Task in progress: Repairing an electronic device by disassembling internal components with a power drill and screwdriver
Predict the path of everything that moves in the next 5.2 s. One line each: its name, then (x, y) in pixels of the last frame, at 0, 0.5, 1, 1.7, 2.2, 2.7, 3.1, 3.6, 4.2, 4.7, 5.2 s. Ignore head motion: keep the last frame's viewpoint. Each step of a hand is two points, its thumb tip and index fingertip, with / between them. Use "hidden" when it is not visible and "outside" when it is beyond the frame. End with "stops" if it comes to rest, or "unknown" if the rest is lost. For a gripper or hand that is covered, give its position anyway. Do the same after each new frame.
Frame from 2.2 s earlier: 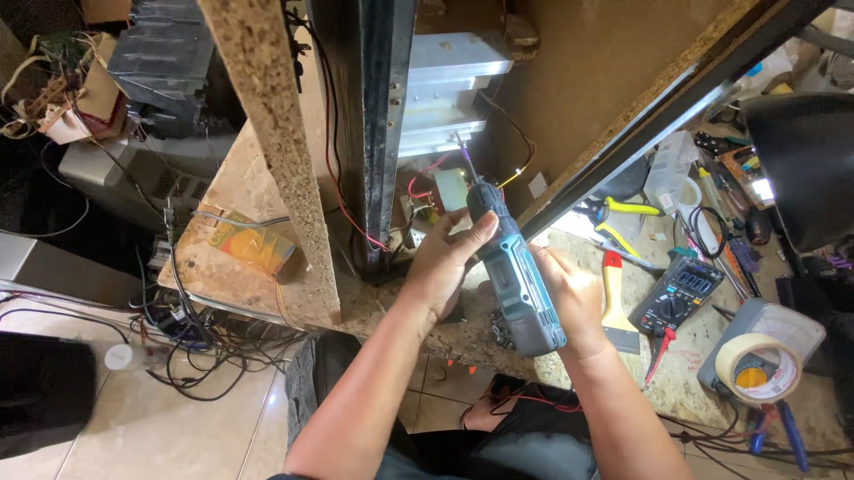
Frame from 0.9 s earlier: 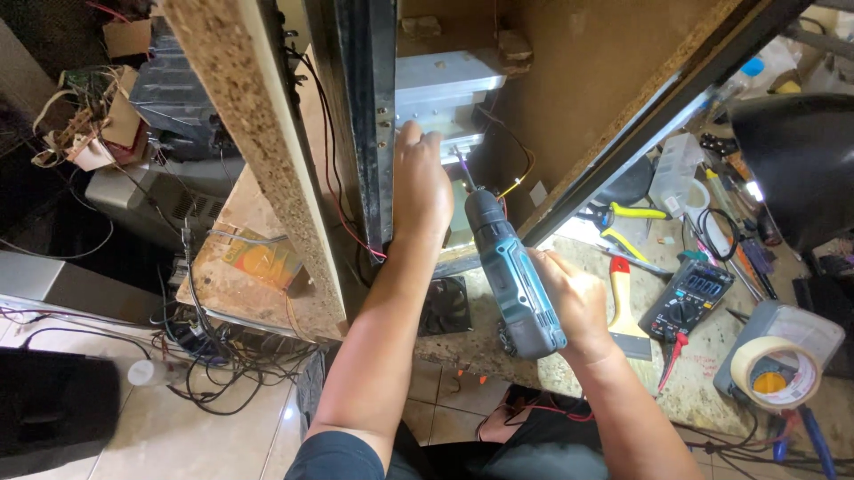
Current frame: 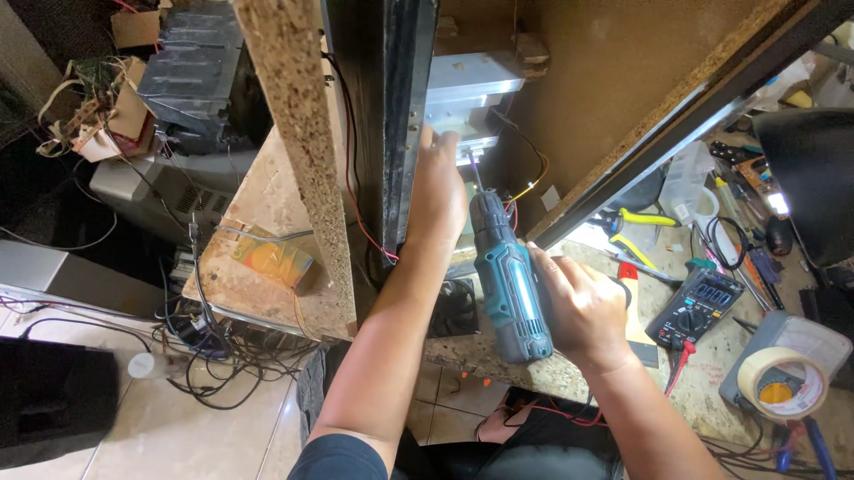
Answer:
teal cordless drill: (508, 287) (521, 287) (523, 293) (607, 423) (699, 443) (742, 477) outside outside outside outside (687, 477)
long metal screw: hidden hidden (470, 151) (518, 280) (561, 296) hidden hidden hidden hidden hidden hidden
left hand: (449, 144)/(458, 152) (452, 149)/(465, 151) (441, 186)/(462, 163) (522, 256)/(532, 253) (561, 278)/(575, 277) (585, 305)/(570, 304) (510, 318)/(507, 311) (523, 335)/(528, 324) (503, 325)/(518, 315) (559, 380)/(567, 315) (546, 378)/(539, 296)
right hand: (544, 275)/(534, 251) (546, 281)/(538, 258) (547, 288)/(538, 266) (574, 408)/(594, 415) (660, 449)/(625, 411) (698, 475)/outside outside outside outside outside outside

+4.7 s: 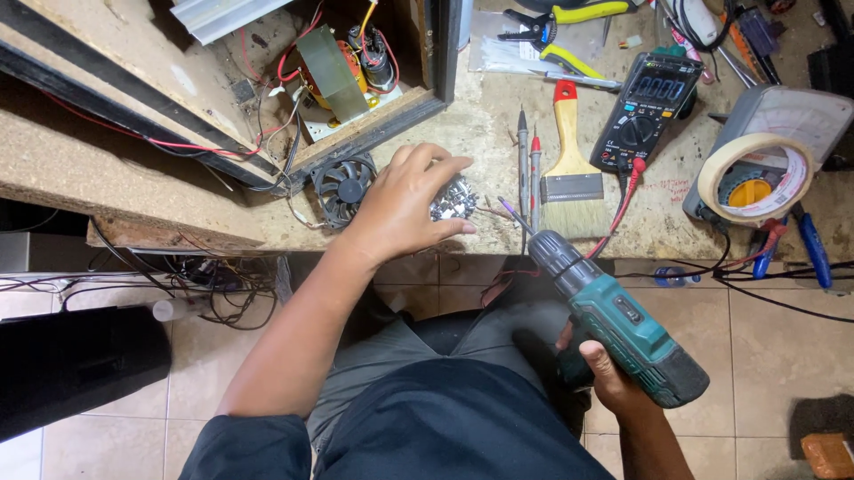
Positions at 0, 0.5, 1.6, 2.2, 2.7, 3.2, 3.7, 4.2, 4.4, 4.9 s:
teal cordless drill: (617, 317) (614, 301) (652, 278) (667, 282) (657, 284) (654, 276) (601, 237) (537, 219) stops
round magnet covered in screws: (452, 200) (447, 200) (444, 196) (422, 160) (450, 155) (460, 165) (460, 165) (463, 173) (455, 173) (457, 187)
left hand: (471, 235)/(468, 161) (463, 236)/(436, 147) (454, 217)/(438, 145) (417, 132)/(446, 152) (469, 164)/(452, 135) (450, 194)/(416, 134) (425, 182)/(401, 142) (476, 197)/(444, 154) (467, 198)/(430, 147) (445, 202)/(448, 162)
right hand: (585, 342)/(562, 349) (584, 322)/(562, 333) (616, 302)/(596, 292) (629, 303)/(599, 300) (617, 306)/(593, 300) (619, 297)/(602, 289) (583, 273)/(616, 202) (601, 225)/(565, 183) stops

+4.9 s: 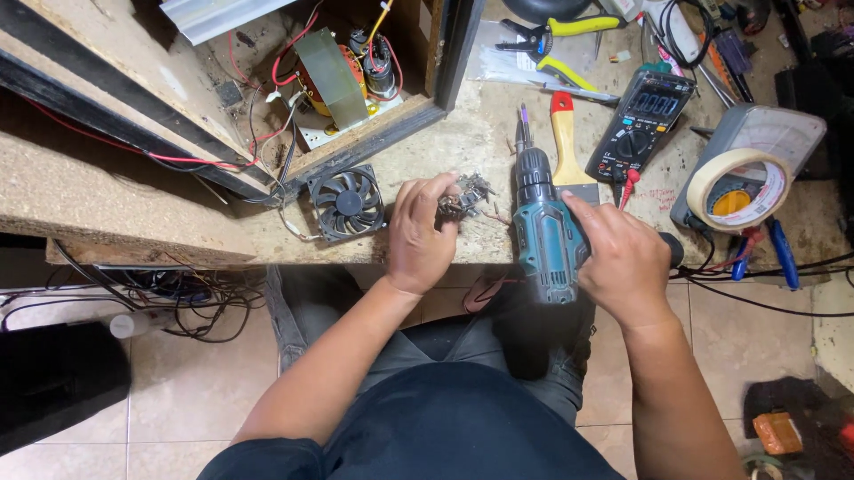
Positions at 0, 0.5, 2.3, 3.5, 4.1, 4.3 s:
teal cordless drill: (547, 233) (550, 234) (700, 324) (574, 186) stops
round magnet covered in screws: (460, 200) (466, 192) (456, 178) stops
black cooling fan: (347, 203) (347, 203) (347, 203) (351, 201) (359, 203) (363, 198)
paintbrush with red-tipped handle: (568, 163) (568, 163) (604, 155) (601, 146) stops
left hand: (448, 215)/(457, 177) (471, 205)/(454, 163) (613, 237)/(601, 202) (362, 239)/(342, 189) (365, 244)/(347, 173) (367, 237)/(349, 171)
right hand: (601, 241)/(568, 198) (605, 246)/(571, 197) (641, 340)/(668, 324) (471, 242)/(477, 208) (384, 235)/(386, 220) (389, 229)/(400, 205)

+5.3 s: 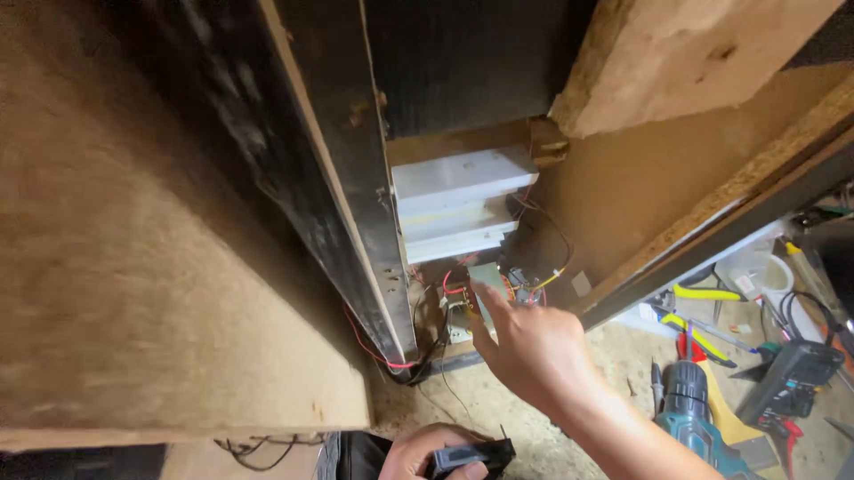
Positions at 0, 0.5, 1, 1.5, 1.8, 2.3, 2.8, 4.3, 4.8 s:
teal cordless drill: (694, 433) (694, 433) (694, 433) (694, 433) (694, 433) (694, 433) (694, 433) (701, 471) outside
black cooling fan: (472, 459) (470, 464) (460, 422) (469, 424) (472, 420) (474, 430) (476, 428) (488, 433) (501, 424)
paintbrush with red-tipped handle: (727, 420) (727, 420) (727, 420) (698, 356) (789, 386) (517, 289) (612, 341) (717, 428) (717, 428)
left hand: (486, 464)/(487, 451) (484, 476)/(479, 459) (467, 412)/(465, 401) (479, 407)/(471, 397) (473, 406)/(472, 397) (468, 419)/(471, 415) (473, 422)/(475, 414) (512, 432)/(498, 427) (524, 446)/(508, 433)
right hand: (475, 325)/(478, 280) (479, 314)/(500, 261) outside (706, 379)/(717, 369) (807, 394)/(839, 392) (535, 315)/(561, 292) (626, 380)/(671, 374) outside/(747, 457) outside

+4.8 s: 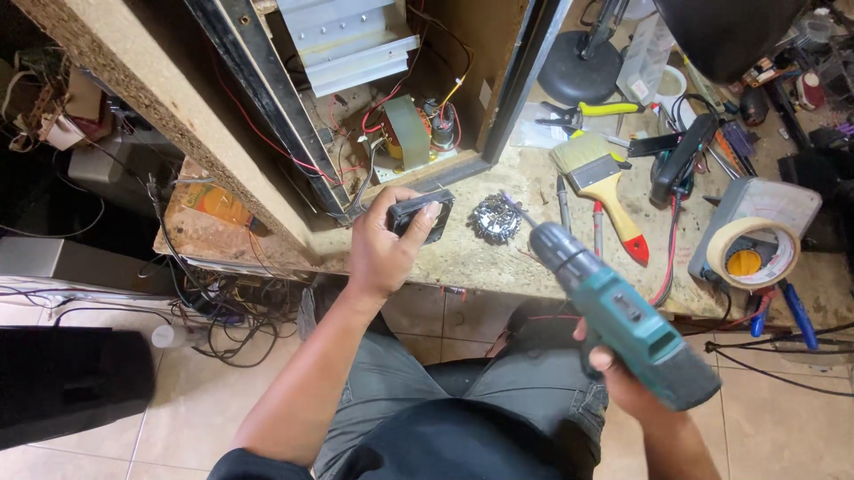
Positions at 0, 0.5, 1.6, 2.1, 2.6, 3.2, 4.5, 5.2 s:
teal cordless drill: (618, 313) (570, 327) (570, 329) (580, 330) (578, 326) (529, 278) (461, 202) (467, 191)
black cooling fan: (422, 215) (425, 213) (430, 211) (431, 209) (430, 208) (435, 124) (420, 40) (415, 41)
left hand: (432, 209)/(421, 207) (437, 206)/(425, 207) (444, 208)/(432, 204) (444, 206)/(432, 202) (443, 205)/(432, 203) (476, 146)/(436, 133) outside/(419, 15) outside/(402, 14)
right hand: (602, 347)/(588, 322) (565, 352)/(554, 318) (580, 343)/(557, 319) (558, 360)/(560, 322) (551, 352)/(552, 334) (532, 292)/(516, 281) (487, 198)/(482, 166) (485, 190)/(482, 158)

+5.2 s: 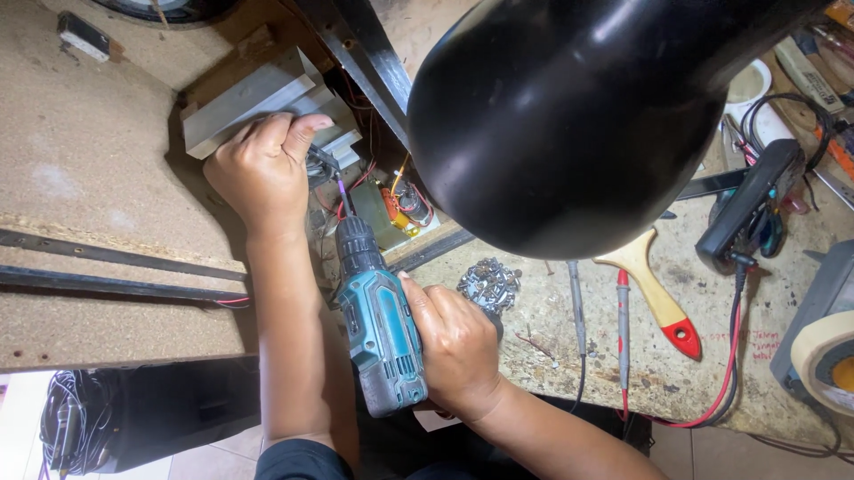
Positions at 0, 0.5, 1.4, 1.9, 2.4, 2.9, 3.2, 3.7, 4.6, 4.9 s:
teal cordless drill: (378, 323) (378, 321) (365, 326) (540, 412) (596, 321) (591, 308) stops
black cooling fan: (318, 163) (318, 159) (318, 161) (320, 160) (319, 162) (320, 163) (308, 146) (247, 175) (285, 166) (292, 164)
left hand: (327, 113)/(301, 139) (321, 106)/(297, 131) (327, 100)/(296, 134) (332, 93)/(293, 123) (324, 96)/(298, 119) (299, 99)/(289, 134) (273, 114)/(294, 125) (264, 218)/(244, 190) (258, 210)/(282, 213) (262, 210)/(317, 206)
right hand: (408, 313)/(404, 275) (411, 307)/(405, 285) (405, 299)/(400, 277) (567, 414)/(580, 356) (622, 373)/(642, 299) (406, 293)/(400, 259) (326, 173)/(318, 130) (303, 170)/(310, 162) (311, 170)/(315, 157) (313, 171)/(316, 157)

